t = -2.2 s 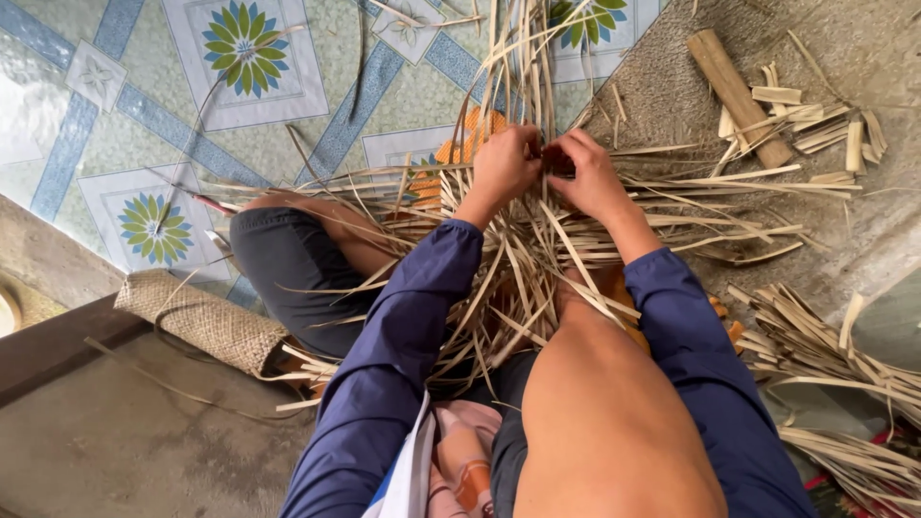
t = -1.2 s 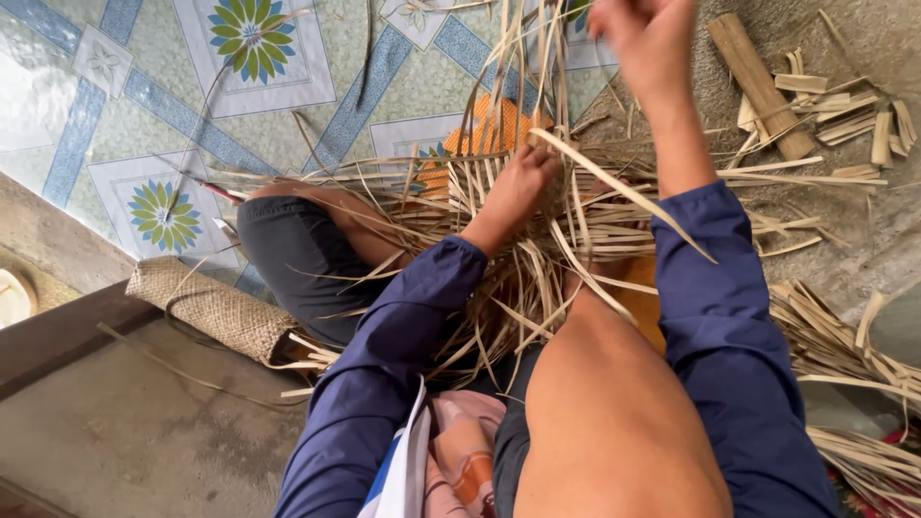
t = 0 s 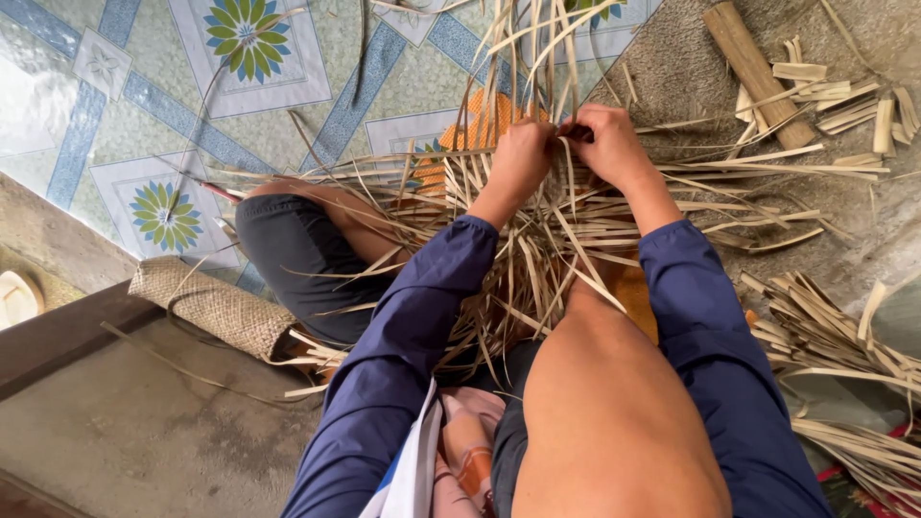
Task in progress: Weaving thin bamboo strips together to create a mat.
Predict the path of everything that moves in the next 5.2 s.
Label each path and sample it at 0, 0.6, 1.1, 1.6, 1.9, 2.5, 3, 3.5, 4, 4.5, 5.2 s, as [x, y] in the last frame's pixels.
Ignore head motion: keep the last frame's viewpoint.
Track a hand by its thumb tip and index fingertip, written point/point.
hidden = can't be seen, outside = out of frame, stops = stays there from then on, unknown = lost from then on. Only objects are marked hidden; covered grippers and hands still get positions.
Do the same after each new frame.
left hand: [553, 142]/[552, 145] [556, 171]/[562, 161] [564, 157]/[565, 153] [563, 173]/[573, 147] [541, 219]/[551, 205] [505, 162]/[492, 149] [504, 156]/[503, 139] [497, 159]/[507, 153] [506, 148]/[499, 131] [510, 149]/[499, 136] [499, 156]/[491, 147]
right hand: [566, 138]/[564, 131] [570, 140]/[569, 135] [557, 179]/[559, 175] unknown

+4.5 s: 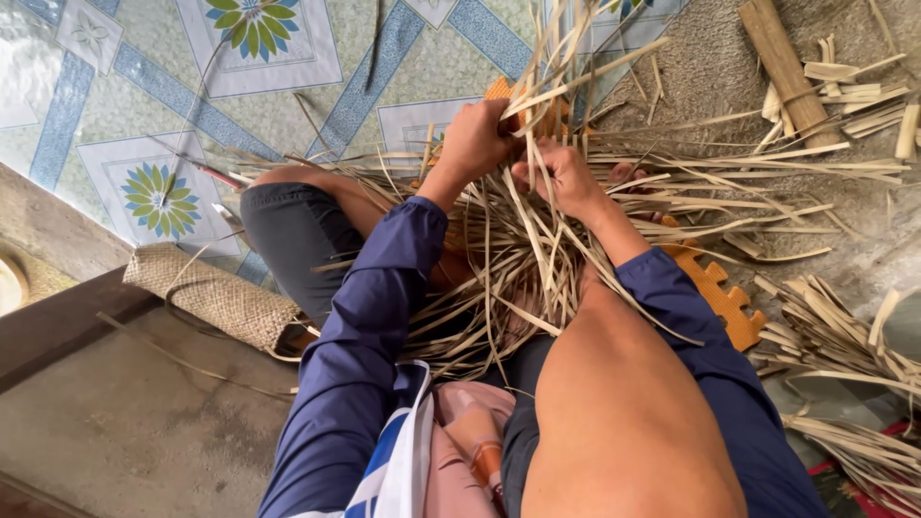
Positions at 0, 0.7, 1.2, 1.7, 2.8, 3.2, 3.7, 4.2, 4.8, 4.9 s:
left hand: [520, 141]/[509, 127] [509, 148]/[501, 138] [507, 152]/[507, 143] [506, 149]/[507, 138] [498, 153]/[498, 146] [496, 154]/[496, 144] [503, 150]/[500, 131] [504, 152]/[503, 128] [487, 155]/[481, 144] [488, 153]/[483, 143]
right hand: [512, 168]/[524, 181] [510, 186]/[514, 144] [523, 142]/[523, 141] [509, 153]/[515, 138] [512, 157]/[510, 138] [507, 147]/[508, 147] [513, 155]/[510, 165] [500, 144]/[519, 139] [508, 155]/[497, 152] [508, 146]/[501, 143]

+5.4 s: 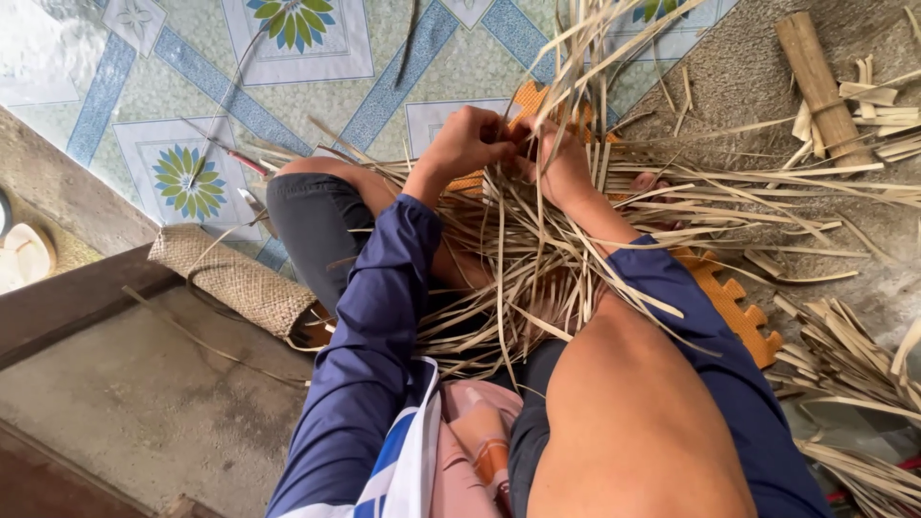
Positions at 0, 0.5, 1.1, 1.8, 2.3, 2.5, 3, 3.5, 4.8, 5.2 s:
left hand: [503, 153]/[502, 145] [506, 156]/[503, 134] [501, 154]/[500, 145] [498, 148]/[500, 138] [489, 155]/[494, 137] [492, 160]/[498, 142] [502, 136]/[496, 139] [473, 145]/[467, 133] [497, 146]/[494, 143] [490, 151]/[487, 153]
right hand: [507, 162]/[512, 138] [514, 123]/[526, 130] [515, 151]/[505, 148] [498, 156]/[510, 141] [498, 160]/[500, 150] [503, 141]/[503, 139] [498, 173]/[504, 166] [497, 165]/[492, 154] [501, 162]/[498, 156] [504, 157]/[498, 153]

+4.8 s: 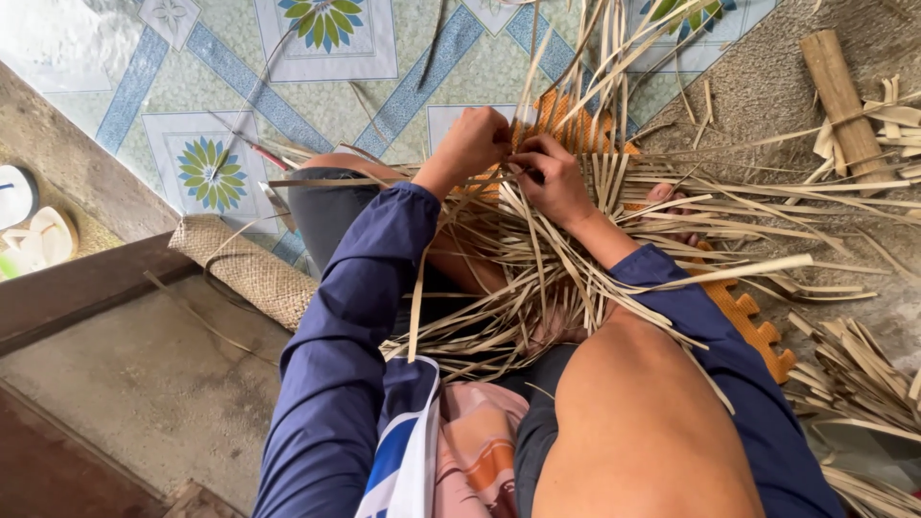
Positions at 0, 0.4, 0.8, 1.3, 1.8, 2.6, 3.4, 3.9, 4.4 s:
partly woven bamboo strip mat: [571, 201] [570, 200] [570, 200] [565, 176] [571, 180] stops
left hand: [510, 151]/[507, 148] [503, 156]/[500, 158] [504, 158]/[505, 150] [524, 122]/[521, 108] [531, 240]/[520, 177] [491, 245]/[485, 237] [498, 234]/[496, 201] [495, 219]/[494, 189] [492, 201]/[496, 156]
right hand: [513, 167]/[511, 161] [517, 162]/[511, 158] [673, 131]/[718, 122] [505, 165]/[509, 164] [539, 166]/[533, 163] [506, 225]/[513, 223] [522, 234]/[534, 225] [519, 234]/[531, 219] [519, 235]/[534, 226]

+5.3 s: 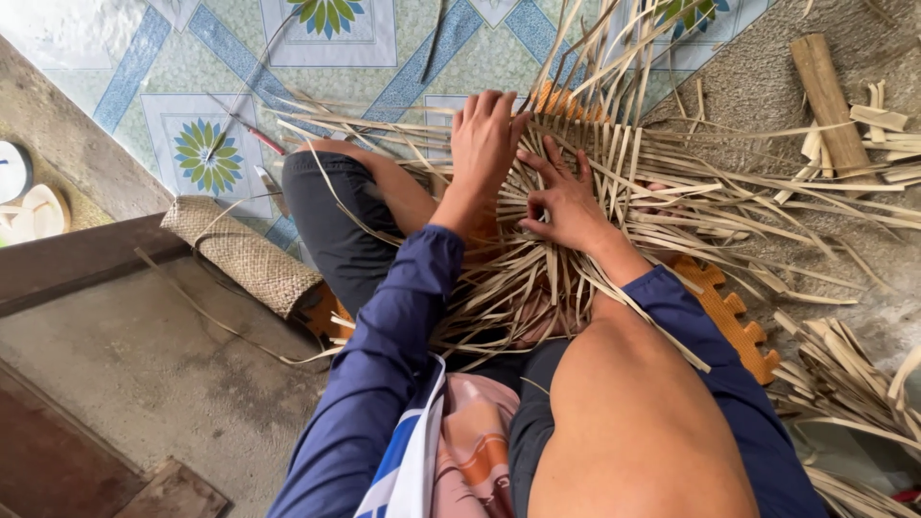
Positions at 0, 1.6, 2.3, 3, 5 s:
long thin bamboo strip: hidden hidden hidden [543, 153] [681, 192]
left hand: [526, 115]/[513, 98] [324, 49]/[322, 61] [400, 141]/[411, 145] [225, 152]/[227, 127] [445, 219]/[445, 205]
right hand: [520, 225]/[536, 220] [544, 138]/[521, 130] [814, 100]/[810, 88] outside outside

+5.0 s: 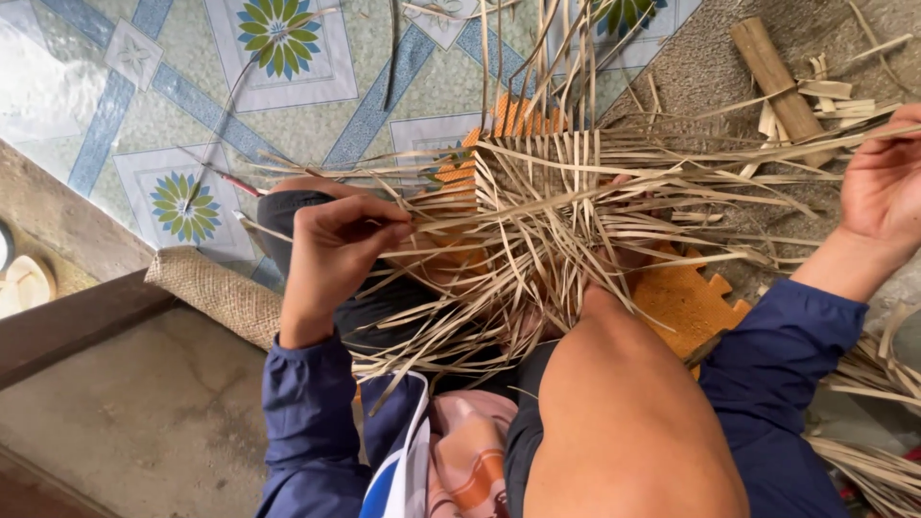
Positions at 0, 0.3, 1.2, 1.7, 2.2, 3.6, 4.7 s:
long thin bamboo strip: [633, 184] [552, 166] [534, 135] [553, 134] [547, 141] [557, 142] hidden
left hand: [409, 234]/[407, 221] [467, 200]/[441, 174] [453, 126]/[451, 124] [537, 130]/[530, 130] [525, 142]/[521, 141] [520, 133]/[522, 137] [528, 132]/[529, 137]
right hand: outside [734, 115]/[743, 113] [613, 146]/[608, 144] [576, 131]/[569, 130] [564, 139]/[566, 135] [613, 113]/[608, 110] [544, 151]/[535, 136]

